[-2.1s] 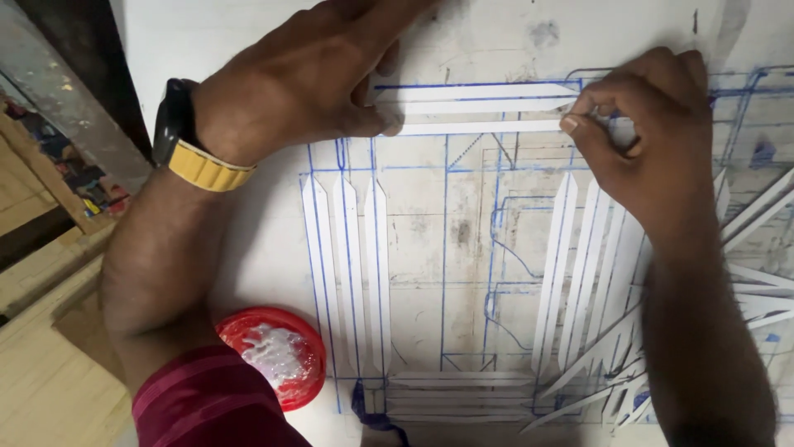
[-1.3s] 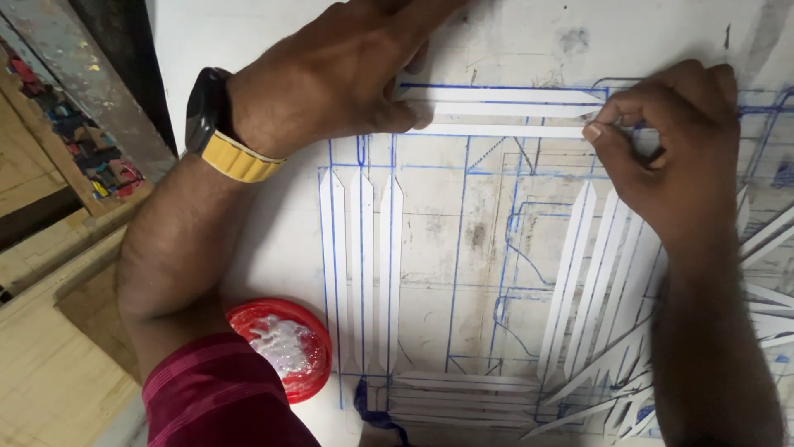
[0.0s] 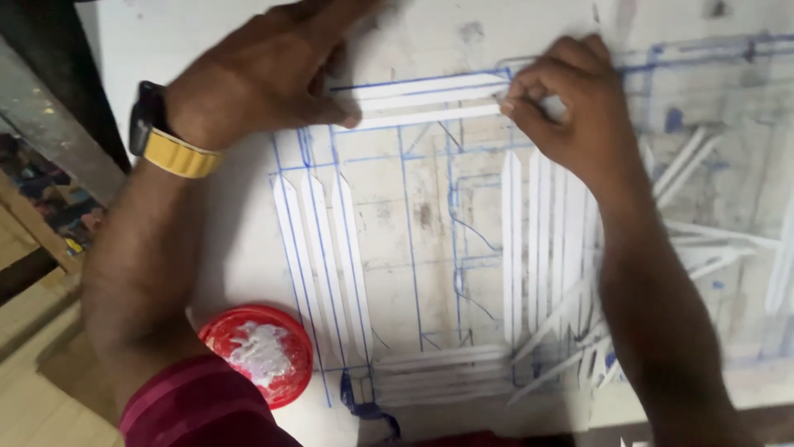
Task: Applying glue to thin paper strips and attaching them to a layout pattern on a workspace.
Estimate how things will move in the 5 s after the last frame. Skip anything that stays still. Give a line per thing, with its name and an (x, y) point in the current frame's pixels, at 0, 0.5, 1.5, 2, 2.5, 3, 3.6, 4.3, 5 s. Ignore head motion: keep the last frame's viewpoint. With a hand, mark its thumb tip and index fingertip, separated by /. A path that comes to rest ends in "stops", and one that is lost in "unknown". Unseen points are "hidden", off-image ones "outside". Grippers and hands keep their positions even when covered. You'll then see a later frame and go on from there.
thin white paper strip: hidden hidden outside outside outside outside outside outside (417, 230)
left hand: (351, 119)/outside (351, 427)/(356, 344) (327, 372)/(308, 367) outside outside outside outside outside (332, 273)/(309, 226)
right hand: (506, 104)/(521, 103) (552, 212)/(558, 205) outside outside outside/(498, 437) outside/(524, 420) outside (506, 411)/(506, 435) (488, 232)/(514, 197)

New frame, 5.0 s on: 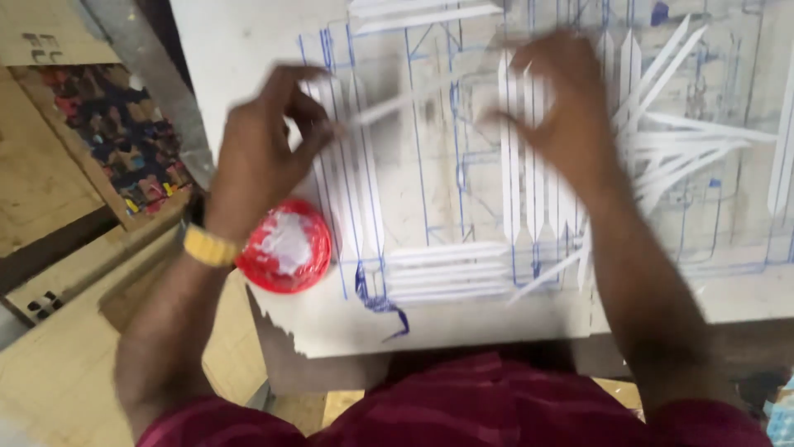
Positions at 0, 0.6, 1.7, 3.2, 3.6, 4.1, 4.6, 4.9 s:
thin white paper strip: (419, 94) (433, 7) (425, 17) outside stops
left hand: (343, 130)/(326, 74) (368, 28)/outside (361, 17)/outside (350, 1)/outside stops
right hand: (484, 109)/(507, 69) (513, 1)/outside (513, 33)/(528, 29) outside outside outside outside/(515, 2) outside

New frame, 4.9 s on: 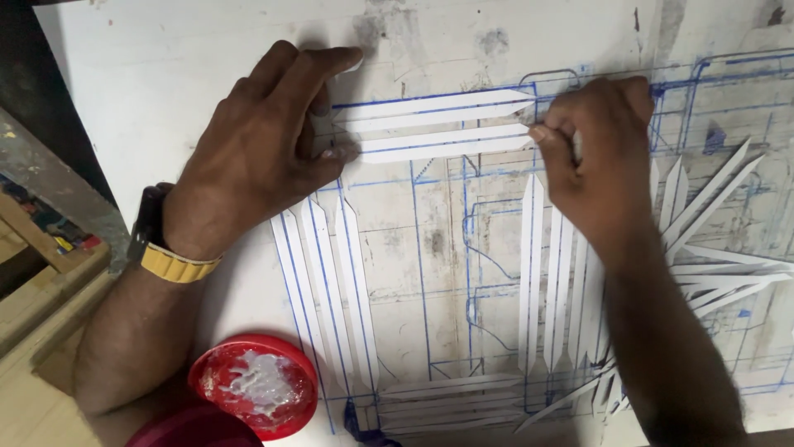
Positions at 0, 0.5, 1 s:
thin white paper strip: (442, 150) (438, 151) (438, 174)
right hand: (541, 124)/(558, 133) (537, 121)/(552, 133) (603, 122)/(598, 135)

